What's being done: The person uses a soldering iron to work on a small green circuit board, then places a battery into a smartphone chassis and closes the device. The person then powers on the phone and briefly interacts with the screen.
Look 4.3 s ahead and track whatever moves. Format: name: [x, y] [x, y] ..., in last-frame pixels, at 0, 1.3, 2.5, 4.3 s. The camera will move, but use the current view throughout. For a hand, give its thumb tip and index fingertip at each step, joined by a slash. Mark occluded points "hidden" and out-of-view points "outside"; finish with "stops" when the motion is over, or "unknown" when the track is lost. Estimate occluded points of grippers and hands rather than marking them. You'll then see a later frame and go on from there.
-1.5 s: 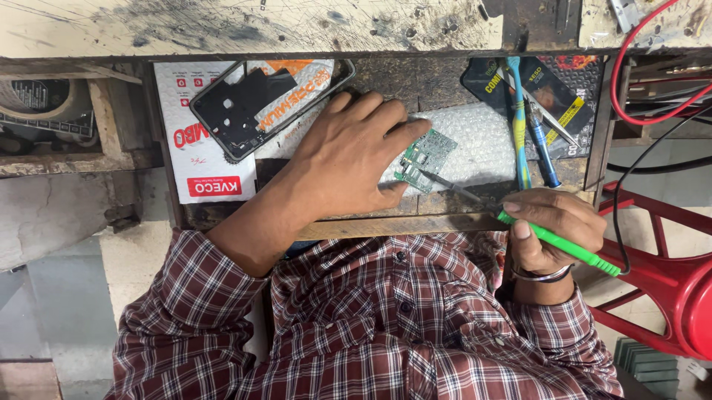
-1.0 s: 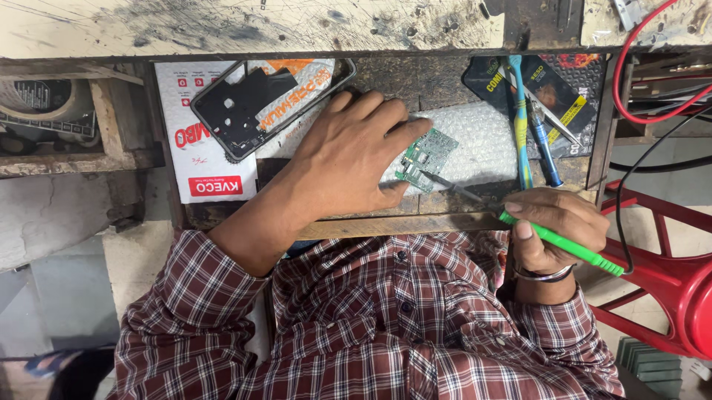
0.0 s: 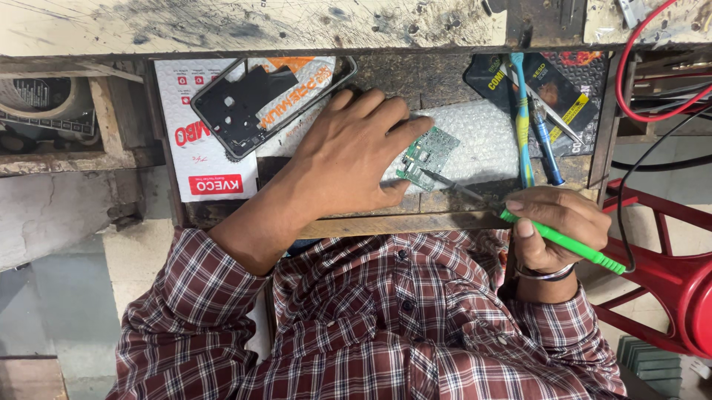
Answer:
left hand: [402, 189]/[425, 120] [402, 189]/[425, 120] [399, 185]/[421, 119] [419, 187]/[424, 108]

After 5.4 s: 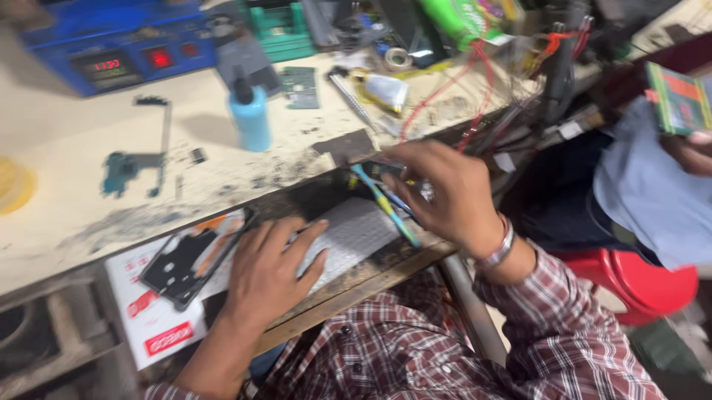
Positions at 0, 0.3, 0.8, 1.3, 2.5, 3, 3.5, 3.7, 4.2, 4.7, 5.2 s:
opened smartphone with battery and screen: [679, 100] [673, 119] [663, 162] [414, 250] [388, 275] [388, 275] [399, 307] [389, 295] [320, 268] [300, 258] [309, 253]
yellow rubber band: hidden hidden hidden [422, 213] [400, 234] [402, 234] [423, 248] [414, 216] [369, 103] hidden hidden
left hand: [323, 252]/[319, 225] [320, 254]/[320, 229] [325, 257]/[326, 232] [407, 262]/[404, 235] [392, 274]/[384, 261] [385, 275]/[378, 263] [398, 311]/[399, 294] [382, 296]/[389, 285] [298, 267]/[338, 233] [293, 256]/[317, 222] [309, 248]/[332, 221]
right hand: [390, 182]/[393, 156] [573, 166]/[642, 134] [642, 158]/[655, 153] [420, 242]/[408, 219] [418, 244]/[420, 232] [425, 238]/[425, 232] [413, 233]/[414, 231] [412, 204]/[415, 195] [354, 113]/[356, 102] [372, 304]/[357, 289] [360, 306]/[356, 287]

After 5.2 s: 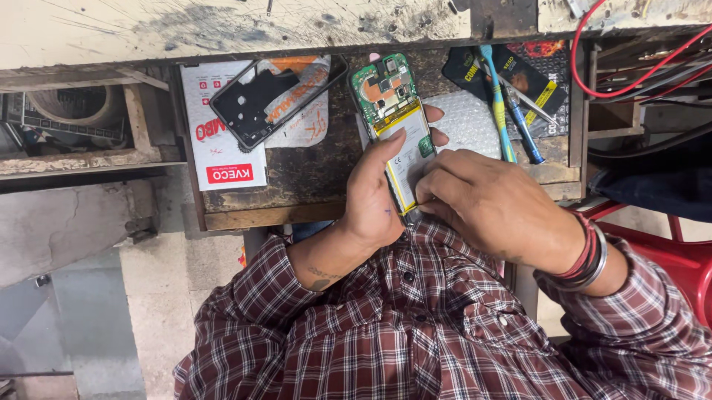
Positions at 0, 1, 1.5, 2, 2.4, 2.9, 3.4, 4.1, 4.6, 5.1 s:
opened smartphone with battery and screen: [397, 138] [378, 150] [376, 152] [394, 157] [443, 121] [415, 145] stops
black phone back frame: [276, 100] [276, 100] [276, 100] [276, 100] [276, 100] [276, 100] [276, 100] [276, 100] [285, 101] [408, 155]
clear bubble wrap sleeve: [443, 129] [443, 129] [443, 129] [443, 129] [404, 150] [412, 152] stops
left hand: [392, 133]/[428, 112] [360, 134]/[393, 110] [363, 146]/[394, 98] [382, 157]/[413, 111] [397, 193]/[372, 96] [369, 196]/[352, 99] [369, 192]/[355, 104] [311, 130]/[288, 83] [285, 144]/[226, 71] [363, 207]/[346, 125]
right hand: [424, 216]/[429, 195] [446, 231]/[427, 214] [522, 101]/[527, 91] [427, 190]/[415, 165] [487, 138]/[479, 116] [452, 147]/[440, 117] [439, 165]/[433, 113] [463, 171]/[467, 122] [478, 170]/[481, 132] [466, 197]/[479, 129]

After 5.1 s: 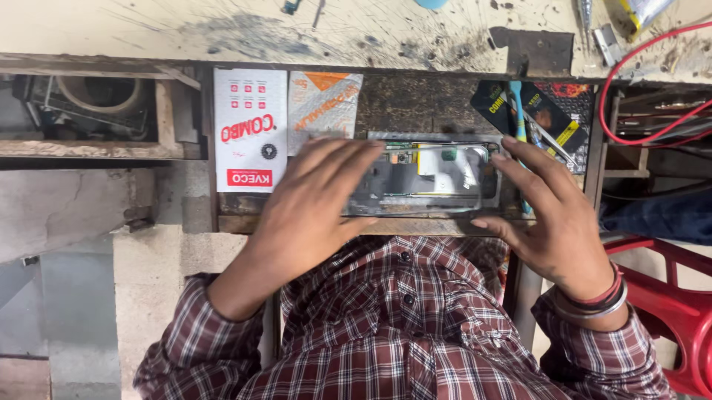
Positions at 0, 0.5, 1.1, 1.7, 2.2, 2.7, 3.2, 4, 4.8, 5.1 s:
left hand: [375, 223]/[369, 142] [399, 216]/[409, 132] [398, 214]/[400, 134] [400, 208]/[402, 138] [402, 202]/[399, 138] [401, 202]/[400, 135] [401, 207]/[402, 135] [423, 206]/[418, 134] [424, 208]/[425, 140] [424, 207]/[425, 133]
right hand: [478, 224]/[501, 161] [480, 212]/[491, 143] [476, 209]/[484, 140] [473, 209]/[488, 135] [472, 209]/[485, 138] [475, 207]/[483, 139] [477, 208]/[484, 140] [466, 208]/[475, 135] [468, 210]/[476, 135] [487, 205]/[493, 139]

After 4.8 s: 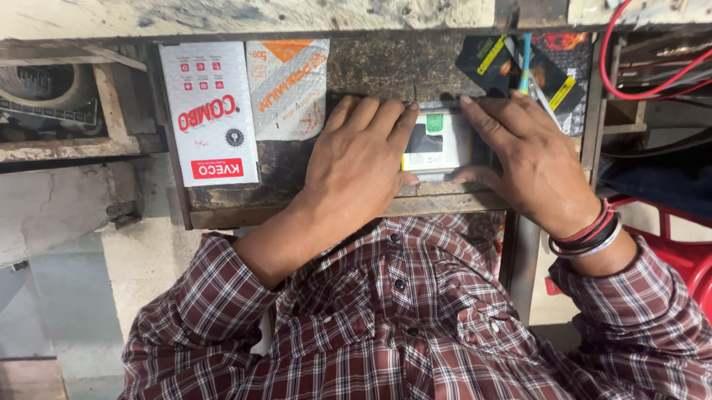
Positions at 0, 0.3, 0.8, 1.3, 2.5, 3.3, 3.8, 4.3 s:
opened smartphone with battery and screen: [423, 141] [425, 143] [425, 142] [425, 139] [441, 153] [440, 154] [437, 159] [403, 181]
black phone back frame: [423, 141] [425, 143] [425, 142] [425, 139] [441, 152] [440, 153] [441, 145] hidden
left hand: [414, 184]/[410, 111] [413, 183]/[409, 102] [414, 187]/[404, 108] [376, 174]/[399, 123] [383, 149]/[403, 139] [384, 148]/[404, 141] [391, 169]/[389, 112] [345, 151]/[432, 144]
right hand: [460, 182]/[465, 101] [480, 175]/[483, 103] [475, 180]/[480, 108] [473, 168]/[479, 131] [498, 164]/[503, 143] [497, 164]/[502, 144] [476, 167]/[480, 145] [449, 199]/[456, 188]

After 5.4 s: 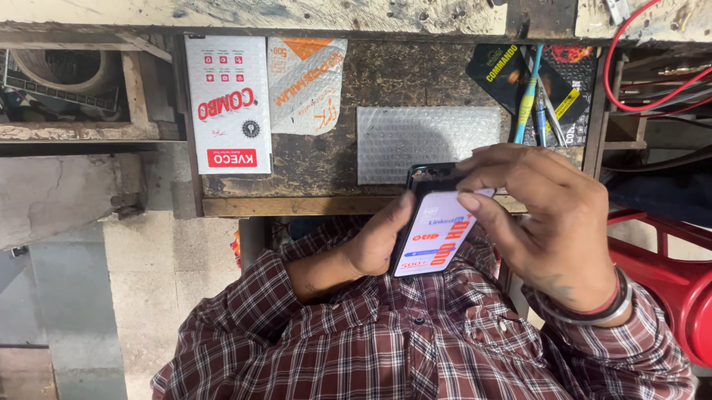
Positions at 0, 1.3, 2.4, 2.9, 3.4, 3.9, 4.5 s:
opened smartphone with battery and screen: [436, 222] [445, 240] [404, 238] [390, 240] [403, 235] [419, 224] [427, 223]
black phone back frame: [414, 206] [431, 211] [403, 205] [389, 204] [403, 194] [424, 181] [439, 181]
left hand: [404, 196]/[453, 203] [435, 240]/[470, 234] [380, 232]/[403, 227] [382, 239]/[405, 224] [387, 241]/[436, 204] [416, 215]/[424, 169] [400, 216]/[407, 183]
right hand: [464, 194]/[472, 183] [438, 211]/[427, 191] [445, 248]/[464, 208] [430, 256]/[427, 241] [430, 259]/[423, 246] [433, 238]/[417, 219] [437, 240]/[423, 222]

